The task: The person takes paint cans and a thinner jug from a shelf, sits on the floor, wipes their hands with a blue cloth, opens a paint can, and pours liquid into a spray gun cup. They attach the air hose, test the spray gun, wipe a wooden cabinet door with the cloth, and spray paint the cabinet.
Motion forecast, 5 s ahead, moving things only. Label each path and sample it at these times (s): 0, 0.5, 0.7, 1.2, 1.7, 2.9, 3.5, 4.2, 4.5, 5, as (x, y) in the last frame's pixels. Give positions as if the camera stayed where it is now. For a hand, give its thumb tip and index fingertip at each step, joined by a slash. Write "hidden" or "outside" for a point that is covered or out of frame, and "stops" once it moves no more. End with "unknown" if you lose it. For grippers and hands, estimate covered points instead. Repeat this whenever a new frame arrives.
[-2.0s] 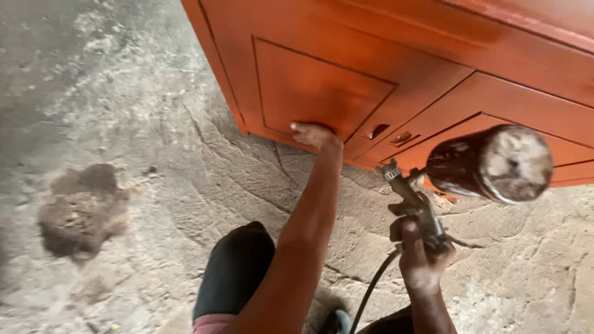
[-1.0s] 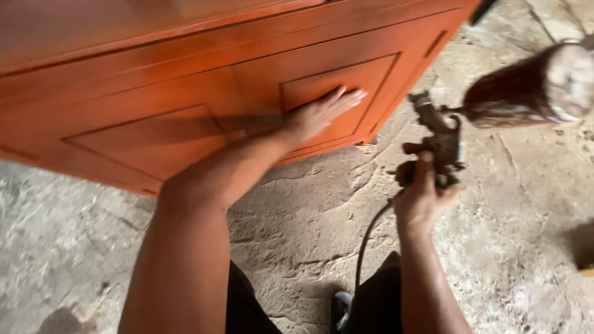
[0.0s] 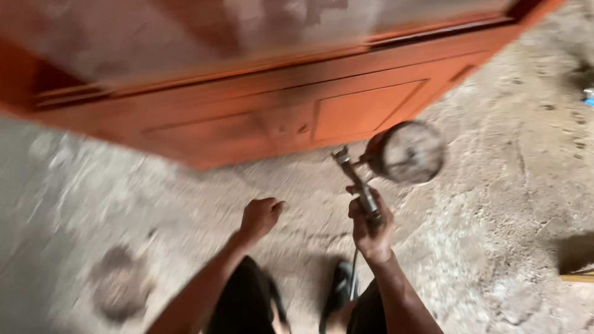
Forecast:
metal spray gun with paint cup: (388, 161) (302, 267) outside outside outside outside hidden hidden hidden hidden
long thin air hose: (354, 274) outside outside outside outside hidden hidden hidden hidden hidden
right hand: (358, 205)/(357, 186) (291, 329)/(283, 312) outside outside outside unknown

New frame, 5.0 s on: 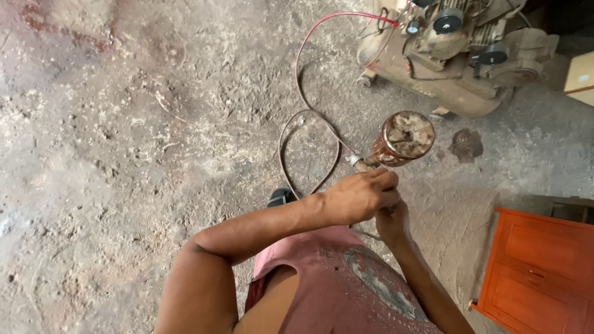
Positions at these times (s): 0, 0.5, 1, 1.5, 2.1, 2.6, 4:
metal spray gun with paint cup: (390, 150) (383, 147) (419, 134) outside (461, 149) (409, 140) (433, 158)
long thin air hose: (327, 124) (321, 122) (327, 120) (370, 202) (318, 213) (331, 116) (350, 129)
left hand: (382, 207)/(390, 202) (376, 206)/(386, 197) (369, 202)/(374, 185) (349, 204)/(345, 202) (300, 185)/(312, 174) (395, 205)/(422, 188) (398, 225)/(408, 207)
right hand: (377, 200)/(378, 197) (372, 196)/(372, 192) (396, 181)/(387, 184) outside (433, 200)/(420, 197) (389, 194)/(387, 193) (396, 201)/(397, 193)

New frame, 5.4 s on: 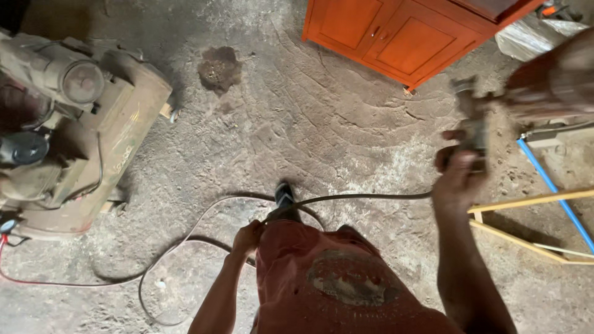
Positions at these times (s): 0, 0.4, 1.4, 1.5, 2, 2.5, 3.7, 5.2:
metal spray gun with paint cup: (520, 95) (388, 10) (314, 35) (319, 31) (348, 27) (399, 34) (468, 99) (330, 61)
long thin air hose: (306, 201) (275, 127) (294, 115) (291, 112) (277, 103) (296, 100) (370, 123) (286, 112)
left hand: (269, 221)/(266, 224) (269, 151)/(263, 159) (292, 131)/(289, 138) (289, 132)/(286, 138) (270, 136)/(265, 142) (277, 130)/(270, 135) (355, 138)/(346, 140) (274, 129)/(267, 129)
right hand: (472, 147)/(458, 129) (366, 52)/(382, 33) (314, 51)/(321, 43) (317, 47)/(326, 41) (334, 45)/(337, 41) (378, 56)/(373, 58) (451, 109)/(464, 107) (321, 66)/(322, 68)

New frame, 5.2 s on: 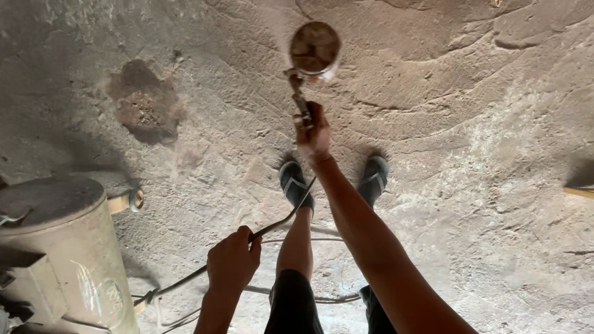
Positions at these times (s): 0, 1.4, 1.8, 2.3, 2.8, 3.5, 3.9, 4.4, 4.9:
metal spray gun with paint cup: (310, 67) (451, 41) (297, 47) (537, 37) outside outside outside outside outside
long thin air hose: (265, 230) (273, 225) (273, 233) (301, 234) (306, 227) (254, 245) (277, 247) (314, 245) (313, 249)
left hand: (258, 239)/(248, 242) (266, 229)/(257, 225) (267, 237)/(258, 232) (290, 236)/(282, 232) (290, 233)/(283, 230) (253, 241)/(243, 236) (273, 241)/(266, 235) (295, 238)/(287, 230) (292, 241)/(284, 232)
right hand: (293, 97)/(299, 86) (406, 77)/(403, 71) (289, 107)/(297, 83) (473, 86)/(472, 72) outside/(587, 80) (323, 79)/(319, 66) (391, 63)/(380, 54) outside outside

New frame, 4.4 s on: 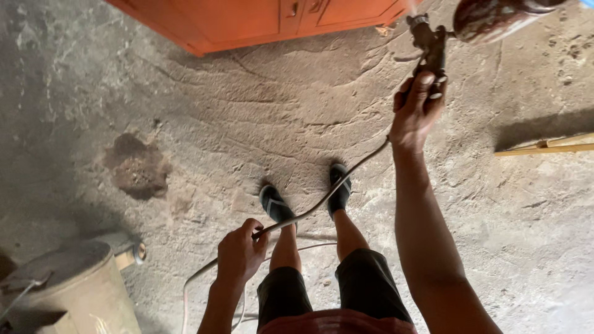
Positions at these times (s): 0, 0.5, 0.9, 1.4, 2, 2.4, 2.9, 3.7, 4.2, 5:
metal spray gun with paint cup: (464, 26) (485, 21) (356, 16) (241, 30) (278, 30) (397, 23) (504, 32) (260, 77) (233, 117) (274, 93)
long thin air hose: (274, 227) (272, 229) (242, 241) (217, 251) (246, 246) (275, 235) (293, 229) (252, 241) (231, 258) (237, 240)
left hand: (266, 232)/(259, 228) (264, 235)/(257, 230) (244, 244)/(236, 240) (225, 253)/(217, 249) (250, 248)/(242, 244) (269, 239)/(260, 235) (285, 234)/(276, 230) (251, 248)/(244, 245) (289, 245)/(280, 239) (293, 227)/(283, 226)
right hand: (429, 72)/(421, 64) (465, 53)/(457, 41) (352, 54)/(349, 59) (243, 71)/(248, 74) (276, 73)/(281, 68) (392, 48)/(384, 52) (505, 33)/(499, 20) (252, 128)/(260, 114) (240, 142)/(250, 122) (275, 135)/(283, 101)

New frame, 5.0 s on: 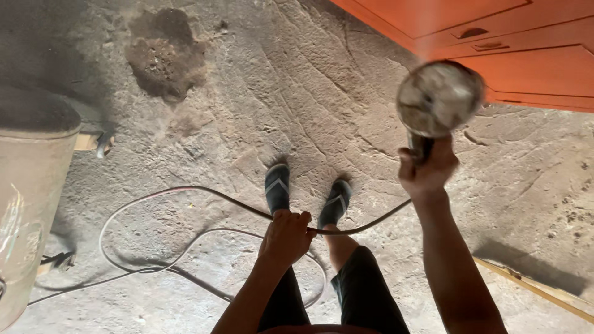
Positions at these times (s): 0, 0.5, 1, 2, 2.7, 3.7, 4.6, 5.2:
metal spray gun with paint cup: (436, 108) (422, 108) (457, 129) (474, 132) (507, 161) outside (587, 331) outside
long thin air hose: (265, 215) (269, 219) (282, 224) (314, 234) (334, 231) (369, 265) (358, 332) (514, 325)
left hand: (316, 231)/(306, 225) (321, 234)/(315, 226) (327, 241)/(325, 230) (356, 247)/(353, 237) (370, 245)/(371, 236) (347, 244)/(348, 228) outside outside
right hand: (402, 148)/(429, 120) (396, 133)/(423, 119) (425, 155)/(451, 140) (449, 154)/(468, 148) (482, 172)/(503, 168) (551, 251)/(560, 238) outside outside

